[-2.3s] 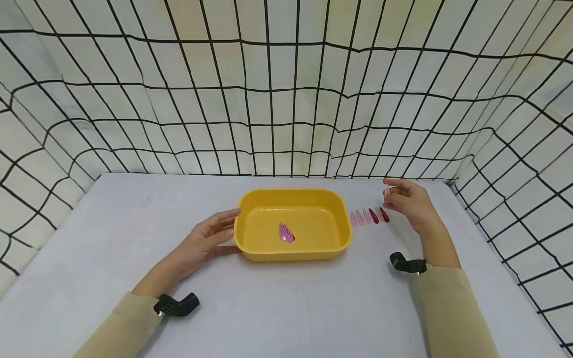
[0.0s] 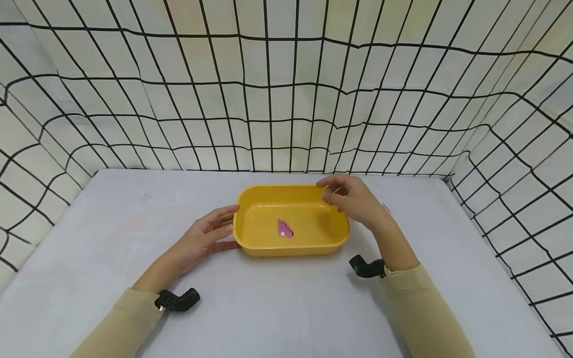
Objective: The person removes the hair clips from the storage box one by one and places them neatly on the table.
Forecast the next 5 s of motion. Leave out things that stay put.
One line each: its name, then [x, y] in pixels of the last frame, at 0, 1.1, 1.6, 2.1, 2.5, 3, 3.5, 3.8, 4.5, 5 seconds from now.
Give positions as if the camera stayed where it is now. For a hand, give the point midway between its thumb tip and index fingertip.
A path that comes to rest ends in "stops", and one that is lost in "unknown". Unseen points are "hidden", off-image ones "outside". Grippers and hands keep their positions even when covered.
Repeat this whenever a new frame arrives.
bright pink hair clip: [286, 229] [283, 231] [282, 226] [283, 219] [287, 207] [301, 188] [350, 189] [367, 183] [387, 194] [394, 204]
right hand: [310, 192] [277, 231] [278, 226] [275, 216] [279, 204] [292, 189] [333, 187] [353, 179] [374, 185] [380, 196]

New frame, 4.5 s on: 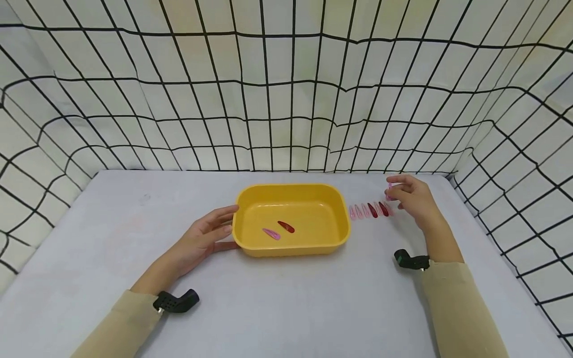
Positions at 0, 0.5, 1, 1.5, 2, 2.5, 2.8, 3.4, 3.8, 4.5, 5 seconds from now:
bright pink hair clip: [389, 193] [396, 203] [396, 207] stops
dark red hair clip: [286, 227] [286, 227] [286, 227] [286, 227] [286, 227] [286, 227] [286, 227] [288, 228] [292, 216] [386, 176] [403, 189]
right hand: [375, 184] [382, 194] [383, 201] [385, 197] [332, 185] [271, 194] [271, 215] [278, 230] [279, 220] [372, 173] [391, 182]

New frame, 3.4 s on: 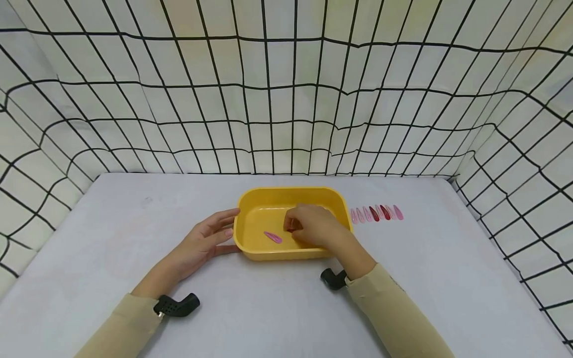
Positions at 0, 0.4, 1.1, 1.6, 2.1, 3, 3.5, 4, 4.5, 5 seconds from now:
dark red hair clip: [289, 231] [294, 219] [387, 179] [405, 192] [409, 200] [406, 212] stops
right hand: [279, 233] [280, 223] [374, 176] [393, 185] [396, 191] [390, 206] [389, 204] [364, 190] [279, 204] [263, 238]

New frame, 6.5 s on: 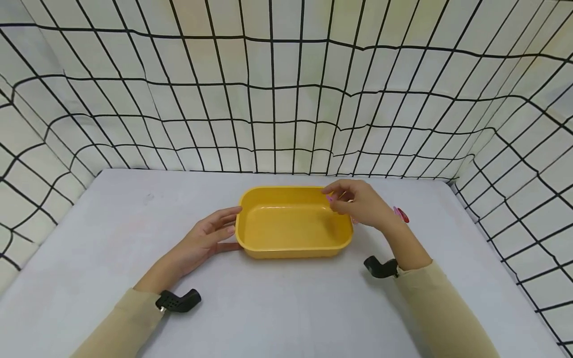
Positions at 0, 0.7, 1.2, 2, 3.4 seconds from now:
bright pink hair clip: [331, 201] [374, 186] [390, 186] [406, 197] [410, 212]
right hand: [316, 199] [357, 186] [374, 185] [393, 188] [394, 205]

